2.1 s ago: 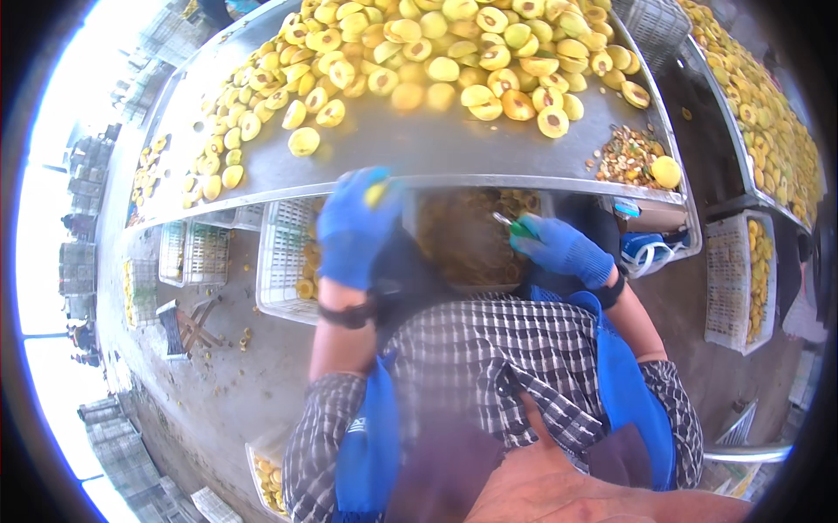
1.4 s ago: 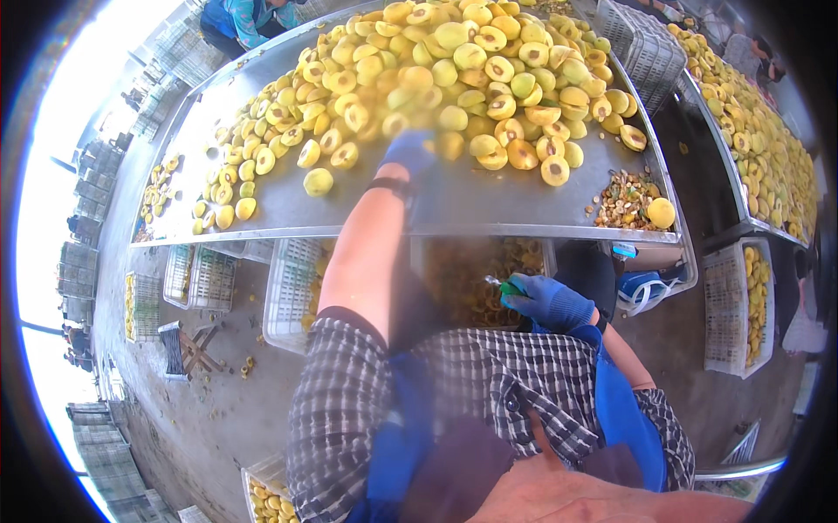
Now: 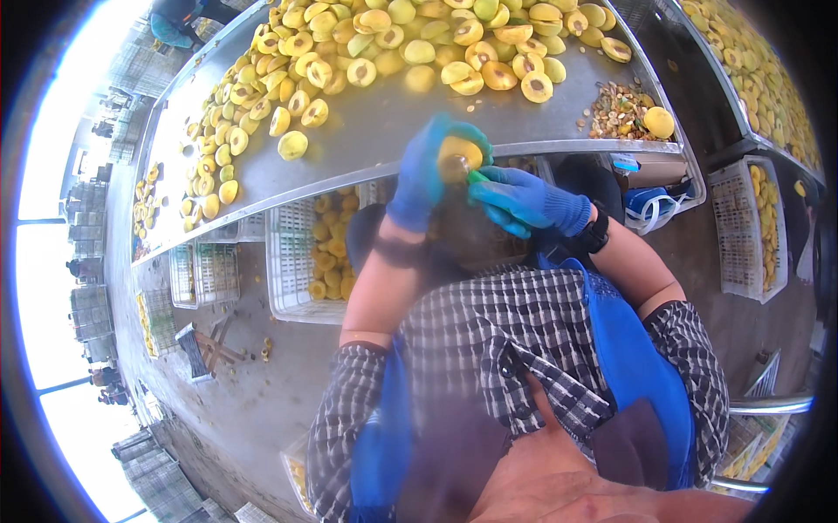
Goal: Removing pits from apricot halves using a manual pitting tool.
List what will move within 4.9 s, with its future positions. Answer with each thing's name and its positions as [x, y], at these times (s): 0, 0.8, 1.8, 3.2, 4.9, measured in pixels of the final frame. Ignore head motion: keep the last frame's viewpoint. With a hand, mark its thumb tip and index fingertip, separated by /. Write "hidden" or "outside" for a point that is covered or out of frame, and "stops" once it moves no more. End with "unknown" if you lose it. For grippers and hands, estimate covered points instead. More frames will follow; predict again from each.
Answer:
green-handled pitting tool: [477, 177] [515, 210] [469, 137] [494, 190] [471, 151]
apricot half: [458, 154] [332, 170] hidden hidden hidden
apricot half: [420, 78] [420, 78] [423, 119] hidden hidden
apricot half: [456, 73] [456, 73] [456, 73] [456, 73] [449, 130]
left hand: [466, 137]/[475, 133] [350, 157]/[339, 150] [435, 117]/[426, 92] [400, 138]/[397, 129] [459, 117]/[455, 100]
right hand: [485, 168]/[476, 177] [517, 224]/[522, 212] [473, 165]/[474, 152] [500, 201]/[494, 211] [467, 175]/[472, 153]

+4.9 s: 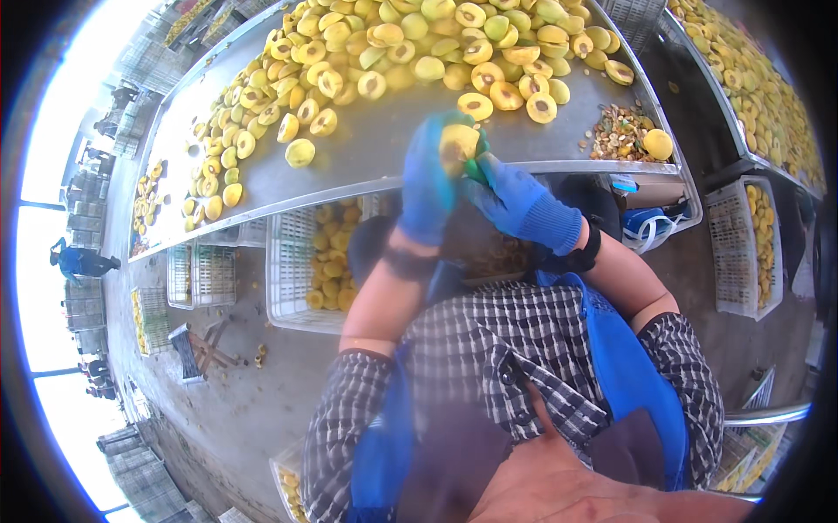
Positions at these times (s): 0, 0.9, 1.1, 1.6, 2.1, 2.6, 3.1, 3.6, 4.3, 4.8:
green-handled pitting tool: [477, 167] [517, 232] [506, 230] [501, 232] [479, 151] [477, 185] [508, 237] [495, 227] [474, 154] [482, 180]
apricot half: [474, 106] [474, 106] [474, 106] [484, 120] [449, 137] [468, 152] hidden hidden hidden hidden
apricot half: [505, 95] [505, 95] [505, 95] [505, 95] [505, 95] [505, 95] [505, 95] [511, 102] [447, 139] [469, 158]
left hand: [468, 134]/[464, 117] [367, 177]/[358, 155] [360, 156]/[341, 138] [485, 118]/[478, 104] [427, 112]/[448, 103] [471, 132]/[476, 122] [355, 184]/[336, 167] [509, 99]/[490, 89] [464, 131]/[446, 107] [484, 150]/[479, 130]
right hand: [471, 191]/[478, 169] [517, 243]/[509, 233] [511, 246]/[504, 226] [512, 245]/[506, 234] [481, 172]/[493, 154] [481, 194]/[474, 194] [516, 254]/[509, 238] [505, 245]/[499, 237] [476, 175]/[489, 158] [487, 189]/[479, 187]

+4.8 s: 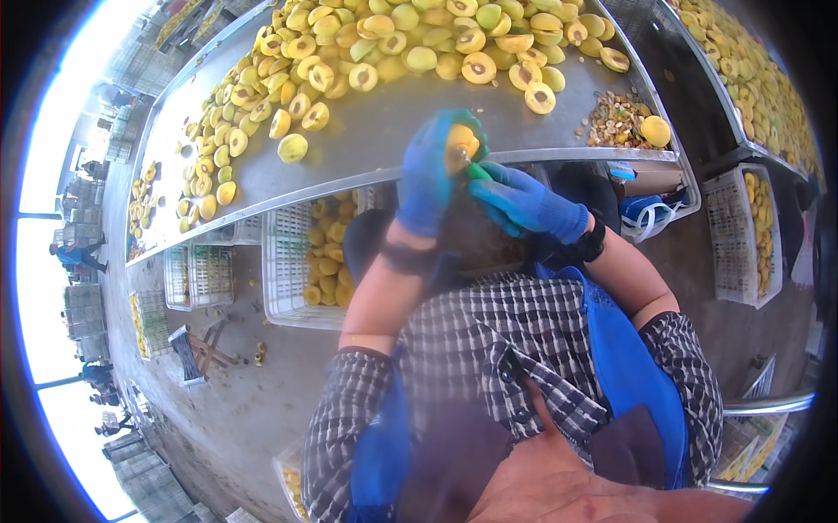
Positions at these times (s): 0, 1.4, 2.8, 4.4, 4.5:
green-handled pitting tool: [475, 170] [505, 231] [474, 153] [461, 189] [464, 191]
apricot half: [540, 98] [551, 100] [450, 132] [437, 161] [440, 162]
left hand: [476, 139]/[471, 118] [549, 104]/[558, 88] [450, 129]/[449, 106] [406, 129]/[443, 130] [407, 131]/[443, 131]
right hand: [481, 180]/[473, 178] [519, 243]/[511, 235] [484, 169]/[476, 142] [467, 198]/[460, 183] [468, 201]/[463, 186]

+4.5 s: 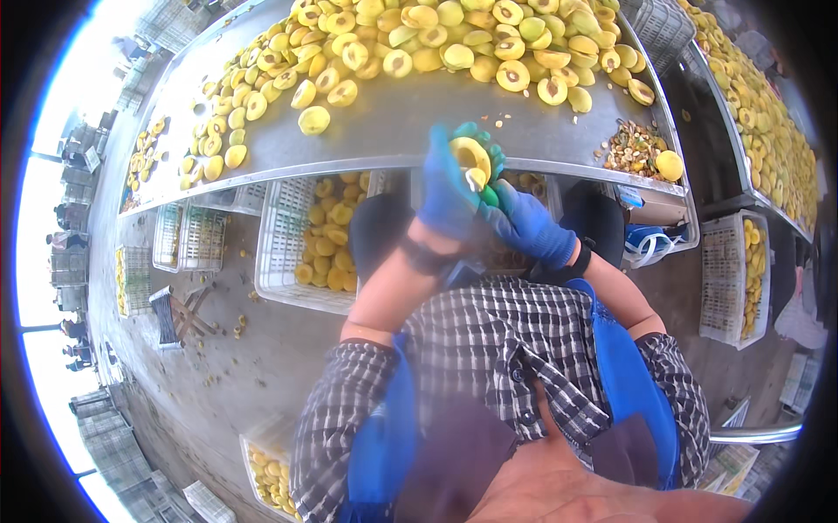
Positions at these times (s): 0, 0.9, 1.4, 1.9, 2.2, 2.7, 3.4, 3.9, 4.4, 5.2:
green-handled pitting tool: [486, 192] [513, 222] [504, 133] [493, 127] [499, 131] [490, 113] [506, 119] [493, 141] [487, 155] [485, 167]
yellow-green apricot: [314, 120] [314, 120] [390, 105] [451, 105] [460, 111] [422, 106] [413, 124] [454, 130] [455, 141] [461, 141]
left hand: [443, 123]/[476, 130] [295, 131]/[275, 117] [406, 126]/[383, 82] [471, 129]/[454, 74] [481, 128]/[457, 66] [457, 113]/[428, 71] [382, 107]/[414, 94] [473, 115]/[458, 97] [464, 125]/[452, 108] [459, 124]/[455, 112]
right hand: [488, 203]/[485, 187] [517, 237]/[506, 213] [488, 146]/[482, 141] [472, 96]/[452, 92] [482, 90]/[463, 89] [449, 113]/[432, 83] [497, 123]/[497, 115] [490, 156]/[498, 129] [488, 178]/[490, 153] [478, 179]/[483, 163]

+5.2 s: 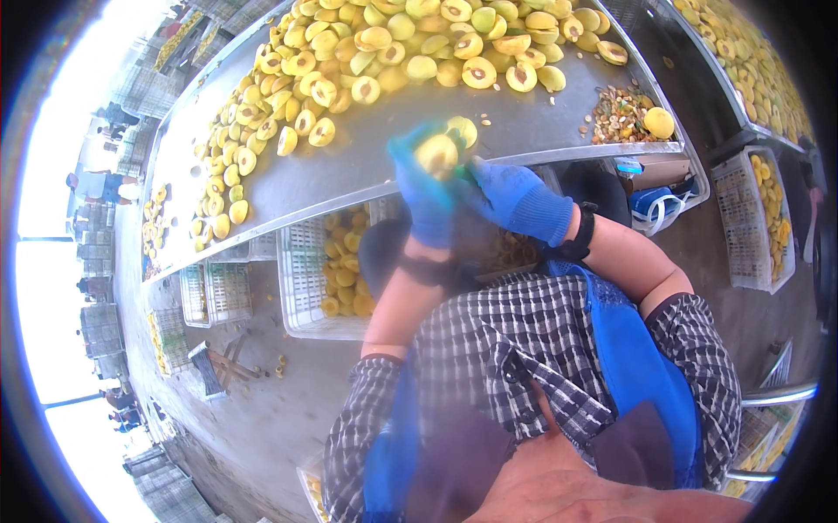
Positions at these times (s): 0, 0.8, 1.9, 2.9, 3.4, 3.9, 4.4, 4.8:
green-handled pitting tool: [467, 174] [462, 199] [500, 165] [481, 163] [479, 168] [477, 170] [465, 175] [463, 179]
yellow-green apricot: [436, 156] [453, 167] hidden hidden hidden hidden hidden hidden
yellow-green apricot half: [461, 131] [461, 131] [439, 134] [452, 158] [449, 154] [449, 159] [446, 151] [448, 149]
left hand: [430, 139]/[425, 128] [438, 126]/[467, 131] [414, 111]/[443, 105] [465, 147]/[456, 130] [455, 145]/[446, 127] [452, 148]/[450, 134] [427, 149]/[436, 129] [432, 144]/[438, 129]
right hand: [463, 188]/[465, 170] [472, 189]/[467, 213] [504, 188]/[502, 174] [487, 179]/[479, 149] [477, 190]/[467, 169] [471, 189]/[460, 175] [470, 203]/[459, 179] [463, 195]/[456, 182]

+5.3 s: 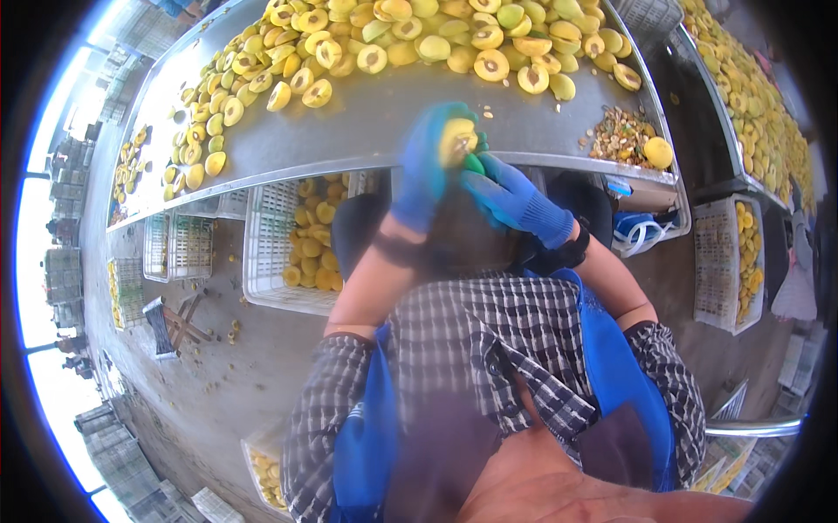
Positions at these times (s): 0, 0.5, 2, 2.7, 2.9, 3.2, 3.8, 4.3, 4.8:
green-handled pitting tool: [473, 162] [476, 178] [548, 144] [568, 129] [588, 116] [604, 125] [612, 127] [628, 135] [589, 141]
yellow-green apricot half: [457, 140] [464, 148] [482, 191] hidden hidden hidden hidden hidden hidden
left hand: [464, 134]/[463, 107] [462, 135]/[473, 122] [498, 187]/[493, 168] [296, 235]/[275, 225] [320, 248]/[304, 239] [350, 221]/[322, 223] [357, 213]/[350, 214] [331, 239]/[318, 232] [247, 228]/[241, 224]
right hand: [467, 184]/[456, 166] [480, 178]/[467, 186] [541, 131]/[531, 134] [558, 128]/[552, 125] [580, 116]/[572, 113] [598, 114]/[588, 115] [617, 121]/[609, 120] [627, 126]/[617, 127] [582, 136]/[578, 131]

